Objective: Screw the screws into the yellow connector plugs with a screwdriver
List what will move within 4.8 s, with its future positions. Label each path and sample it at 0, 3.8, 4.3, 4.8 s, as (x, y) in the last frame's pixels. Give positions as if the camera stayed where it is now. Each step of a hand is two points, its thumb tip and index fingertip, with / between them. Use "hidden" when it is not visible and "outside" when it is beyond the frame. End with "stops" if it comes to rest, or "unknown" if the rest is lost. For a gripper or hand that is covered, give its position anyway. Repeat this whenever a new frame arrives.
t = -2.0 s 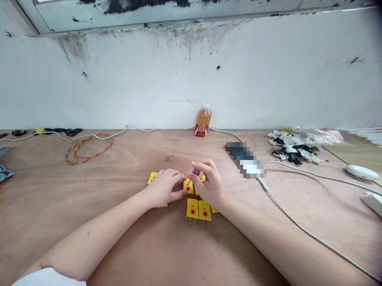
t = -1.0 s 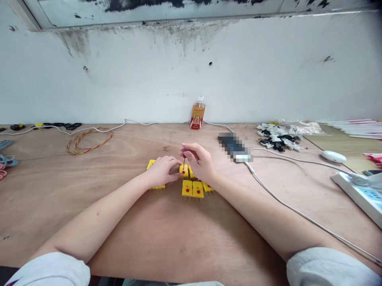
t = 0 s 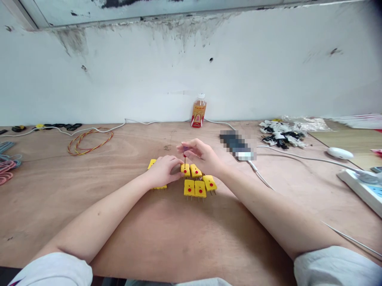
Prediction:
small screwdriver with purple handle: (185, 156) hidden hidden (253, 131)

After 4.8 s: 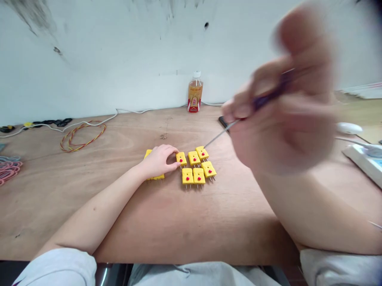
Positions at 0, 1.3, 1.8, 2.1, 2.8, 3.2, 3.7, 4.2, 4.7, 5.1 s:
small screwdriver with purple handle: (254, 107) (174, 137) (176, 137) (176, 135) (177, 138) (177, 139) (174, 139) (180, 143) (181, 149) (183, 154)
yellow connector plug: (181, 159) hidden (161, 165) (161, 165) (161, 165) (161, 165) (161, 165) hidden hidden hidden
left hand: (179, 163)/(179, 155) (169, 169)/(166, 168) (163, 149)/(160, 143) (164, 148)/(161, 139) (164, 149)/(163, 151) (164, 149)/(163, 152) (162, 148)/(164, 151) (182, 165)/(178, 169) (187, 172)/(187, 169) (187, 180)/(189, 165)
right hand: (262, 90)/(269, 48) (176, 139)/(174, 134) (176, 139)/(175, 134) (178, 136)/(178, 132) (181, 132)/(181, 132) (181, 132)/(181, 134) (177, 136)/(176, 132) (179, 142)/(176, 130) (181, 149)/(178, 134) (180, 154)/(179, 142)

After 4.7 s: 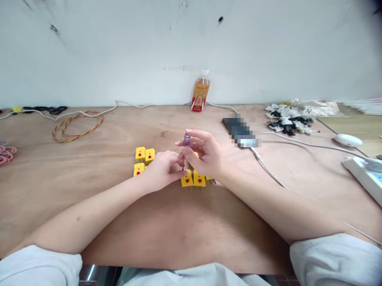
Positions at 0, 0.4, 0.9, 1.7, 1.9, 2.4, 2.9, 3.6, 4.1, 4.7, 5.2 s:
small screwdriver with purple handle: (186, 149) (187, 154) (188, 146) (187, 149) (187, 150) (186, 150) (186, 152) (187, 149) (191, 153) (191, 152) (166, 192)
yellow connector plug: (187, 179) (185, 172) (183, 165) stops
left hand: (188, 172)/(188, 170) (186, 181)/(190, 166) (185, 173)/(183, 155) (185, 172)/(183, 156) (185, 172)/(183, 156) (185, 172)/(183, 158) (186, 172)/(183, 157) (185, 172)/(181, 161) (186, 172)/(182, 159) (185, 171)/(185, 159) unknown
right hand: (186, 148)/(183, 132) (184, 154)/(184, 141) (187, 145)/(191, 132) (184, 148)/(188, 136) (184, 149)/(188, 138) (184, 149)/(183, 143) (182, 149)/(183, 144) (183, 145)/(186, 143) (184, 147)/(187, 148) (186, 145)/(177, 139) (165, 188)/(157, 175)

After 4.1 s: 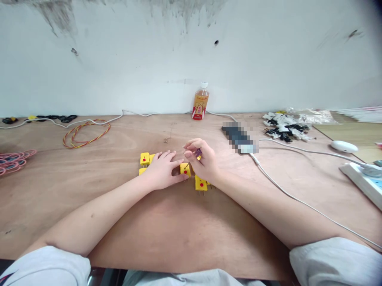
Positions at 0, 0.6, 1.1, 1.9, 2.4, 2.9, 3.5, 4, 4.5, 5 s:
small screwdriver with purple handle: (193, 157) (193, 156) (169, 195) (180, 210) (182, 195) (186, 154) stops
right hand: (187, 152)/(189, 153) (189, 150)/(180, 145) (169, 191)/(161, 179) (185, 234)/(187, 236) (183, 198)/(178, 198) (186, 154)/(181, 141) (185, 155)/(181, 148) (189, 151)/(184, 149) (190, 150)/(188, 149) (189, 151)/(189, 146)

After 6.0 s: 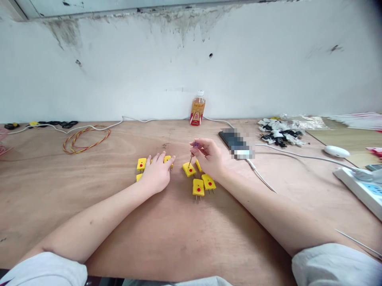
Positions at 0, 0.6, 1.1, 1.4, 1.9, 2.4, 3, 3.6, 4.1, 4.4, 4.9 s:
small screwdriver with purple handle: (193, 153) (192, 145) (182, 145) (179, 148) (178, 148) (184, 143) (183, 147) (184, 146) (185, 147) stops
yellow connector plug: (189, 169) (178, 170) (181, 173) stops
left hand: (169, 167)/(173, 157) (171, 166)/(172, 159) (178, 170)/(181, 164) (185, 177)/(178, 167) (185, 177)/(178, 168) (171, 159)/(169, 157) (165, 153)/(164, 155) (167, 159)/(170, 160) (169, 162)/(173, 162) stops
right hand: (192, 149)/(194, 142) (193, 146)/(201, 145) (186, 149)/(186, 147) (184, 152)/(181, 151) (183, 153)/(180, 152) (191, 145)/(192, 142) (193, 146)/(194, 144) (193, 142)/(196, 138) stops

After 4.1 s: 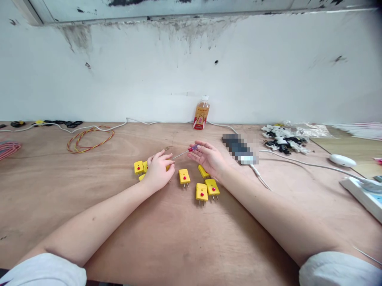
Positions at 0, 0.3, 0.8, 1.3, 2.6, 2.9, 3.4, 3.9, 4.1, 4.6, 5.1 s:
small screwdriver with purple handle: (189, 150) (190, 149) (191, 151) (191, 151) (189, 153) (189, 152) (191, 152) (197, 149) (197, 150) (193, 157) (190, 161)
left hand: (172, 165)/(176, 166) (172, 165)/(176, 166) (173, 165)/(176, 167) (173, 165)/(176, 167) (174, 167)/(176, 171) (174, 168)/(176, 171) (175, 168)/(177, 171) (182, 173)/(180, 168) (185, 181)/(182, 173) (185, 181)/(185, 172) (185, 181)/(185, 172)
right hand: (196, 147)/(199, 142) (197, 146)/(199, 140) (198, 144)/(199, 141) (197, 144)/(199, 141) (196, 145)/(195, 139) (196, 145)/(192, 140) (196, 145)/(195, 140) (200, 143)/(201, 135) (200, 145)/(199, 136) (194, 156)/(189, 144) (190, 160)/(183, 151)

